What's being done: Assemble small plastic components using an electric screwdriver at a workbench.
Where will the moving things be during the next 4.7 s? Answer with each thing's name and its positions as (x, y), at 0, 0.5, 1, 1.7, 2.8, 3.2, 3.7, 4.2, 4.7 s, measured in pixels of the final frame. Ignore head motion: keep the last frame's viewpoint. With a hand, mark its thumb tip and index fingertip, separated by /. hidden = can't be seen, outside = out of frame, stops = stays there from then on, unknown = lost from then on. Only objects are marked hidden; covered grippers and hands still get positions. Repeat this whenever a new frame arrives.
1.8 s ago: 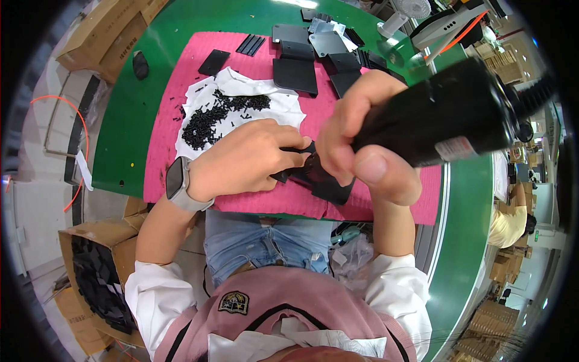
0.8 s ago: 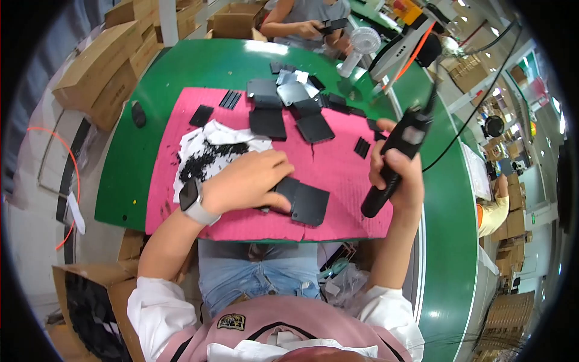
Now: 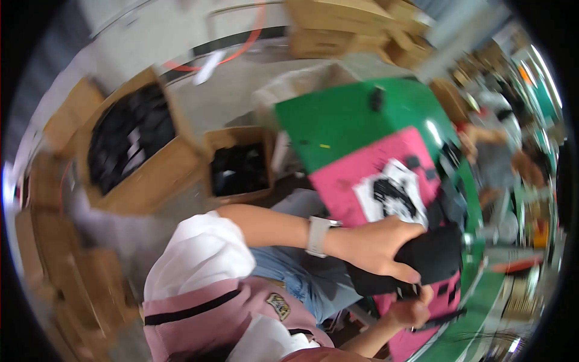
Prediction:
black electric screwdriver: (440, 320) (440, 320) (440, 320) (440, 320) (440, 320) (440, 320) (440, 320) (436, 307) (501, 272)
black hinged plastic stand: (412, 261) (151, 116) hidden hidden hidden hidden hidden hidden hidden
black hinged plastic stand: hidden hidden (456, 163) (437, 150) (427, 270) (422, 265) stops
left hand: (412, 283)/(415, 245) (143, 106)/(147, 107) (153, 126)/(145, 125) (376, 155)/(379, 151) (416, 254)/(452, 230) (405, 195)/(414, 181) (389, 182)/(387, 177) (397, 170)/(395, 168) (434, 238)/(431, 241)
right hand: (410, 302)/(416, 276) (376, 271)/(375, 263) (421, 226)/(428, 216) (436, 147)/(446, 150) (415, 264)/(425, 257) (410, 278)/(419, 272) (459, 294)/(463, 293) (446, 294)/(441, 306) (522, 271)/(522, 228)

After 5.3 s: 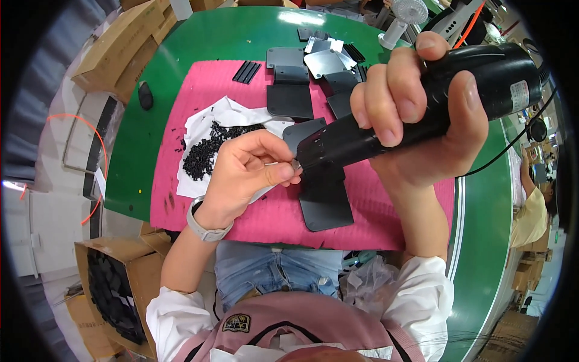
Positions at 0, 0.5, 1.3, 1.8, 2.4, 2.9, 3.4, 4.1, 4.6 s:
black electric screwdriver: (416, 110) (457, 124) (441, 125) (433, 119) (432, 136) (448, 148) (442, 157) (428, 156) (410, 132)
left hand: (290, 168)/(288, 157) (307, 159)/(284, 137) (318, 167)/(294, 143) (314, 165)/(289, 146) (247, 137)/(237, 134) (269, 144)/(267, 142) (319, 187)/(317, 182) (307, 176)/(304, 172) (318, 194)/(309, 163)
right hand: (472, 79)/(407, 35) (440, 128)/(413, 75) (385, 151)/(388, 120) (357, 145)/(374, 123) (421, 150)/(400, 111) (489, 151)/(460, 102) (506, 159)/(478, 108) (505, 158)/(468, 102) (389, 143)/(366, 101)

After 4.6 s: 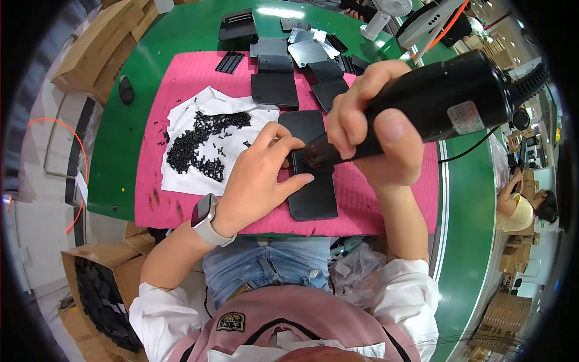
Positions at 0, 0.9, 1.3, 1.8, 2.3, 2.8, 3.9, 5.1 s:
black electric screwdriver: (412, 109) (391, 92) (400, 98) (407, 102) (457, 147) (418, 142) (421, 149) (421, 150)
black hinged plastic stand: (308, 164) (309, 167) (307, 169) (309, 170) (311, 166) (221, 178) hidden hidden
black hinged plastic stand: (274, 70) (274, 70) (274, 70) (274, 70) (274, 70) (274, 70) (274, 70) (330, 176)
left hand: (307, 181)/(298, 149) (306, 182)/(298, 152) (306, 180)/(300, 151) (307, 181)/(299, 155) (304, 184)/(304, 148) (234, 194)/(211, 160) (87, 150)/(88, 141) (332, 159)/(325, 143)
right hand: (391, 119)/(364, 82) (330, 142)/(321, 101) (326, 152)/(319, 109) (328, 155)/(326, 121) (461, 148)/(439, 108) (412, 128)/(421, 113) (415, 135)/(418, 135) (414, 137)/(418, 135)

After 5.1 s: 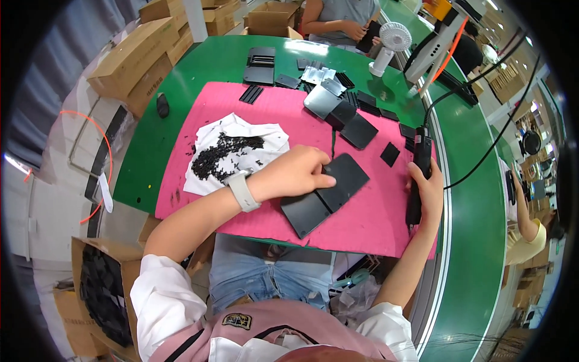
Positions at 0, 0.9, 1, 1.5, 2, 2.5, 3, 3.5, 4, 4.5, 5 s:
black electric screwdriver: (419, 176) (438, 157) (437, 144) (410, 157) (388, 156) (387, 152) (405, 141) (394, 127) (396, 139) (407, 154) (403, 158)
left hand: (331, 182)/(327, 168) (237, 139)/(234, 138) (233, 138)/(231, 135) (298, 178)/(298, 174) (296, 187)/(296, 181) (297, 191)/(294, 184) (313, 178)/(306, 174) (315, 184)/(305, 183) (317, 181)/(306, 180) (310, 178)/(311, 176) (309, 187)/(310, 182)
right hand: (411, 164)/(416, 163) (450, 162)/(432, 103) (456, 146)/(434, 87) (484, 184)/(457, 83) (439, 183)/(411, 108) (435, 149)/(401, 106) (407, 146)/(390, 108) (350, 145)/(359, 118) (348, 152)/(359, 121) (458, 143)/(435, 112) (454, 155)/(429, 119)

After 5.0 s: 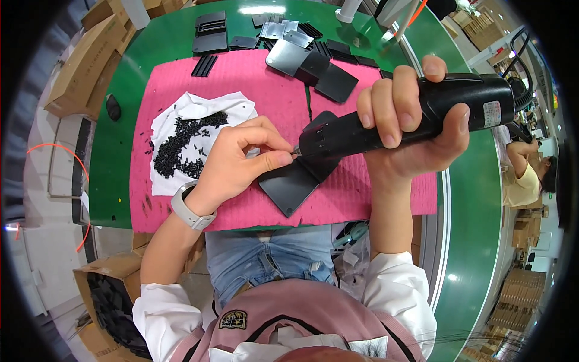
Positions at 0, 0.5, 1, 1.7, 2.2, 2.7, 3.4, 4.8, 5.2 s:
black electric screwdriver: (407, 116) (444, 129) (437, 142) (423, 167) (410, 155) (432, 147) (407, 112) (416, 112) (426, 110)
black hinged plastic stand: (304, 166) (315, 162) (313, 163) (322, 148) (96, 266) (107, 284) hidden hidden hidden
left hand: (289, 160)/(288, 154) (310, 202)/(313, 153) (305, 195)/(310, 161) (323, 193)/(319, 153) (102, 266)/(101, 272) (108, 281)/(108, 286) (205, 46)/(187, 36) (183, 128)/(178, 126) (176, 130)/(174, 132)
right hand: (471, 112)/(439, 66) (479, 153)/(438, 83) (403, 164)/(388, 103) (443, 209)/(445, 155) (506, 174)/(501, 148) (470, 141)/(458, 124) (404, 88)/(406, 90) (418, 89)/(415, 82) (420, 95)/(413, 77)

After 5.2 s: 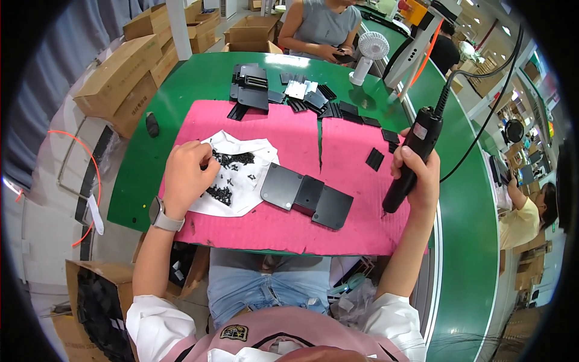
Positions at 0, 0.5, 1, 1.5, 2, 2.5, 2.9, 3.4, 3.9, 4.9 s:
black electric screwdriver: (412, 159) (411, 171) (384, 172) (389, 143) (383, 134) (364, 117) (359, 123) (384, 149) (388, 153) (382, 161)
left hand: (210, 159)/(208, 161) (287, 196)/(288, 193) (294, 206)/(294, 200) (276, 204)/(301, 188) (286, 200)/(301, 187) (286, 199)/(301, 187) (286, 200)/(299, 184) (222, 167)/(220, 161) (231, 162)/(229, 161) (294, 211)/(295, 188)
right hand: (405, 147)/(403, 133) (463, 172)/(441, 131) (429, 165)/(408, 134) (385, 134)/(374, 112) (368, 115)/(366, 106) (334, 115)/(335, 108) (321, 128)/(330, 120) (394, 152)/(376, 125) (406, 153)/(383, 127) (423, 144)/(396, 120)

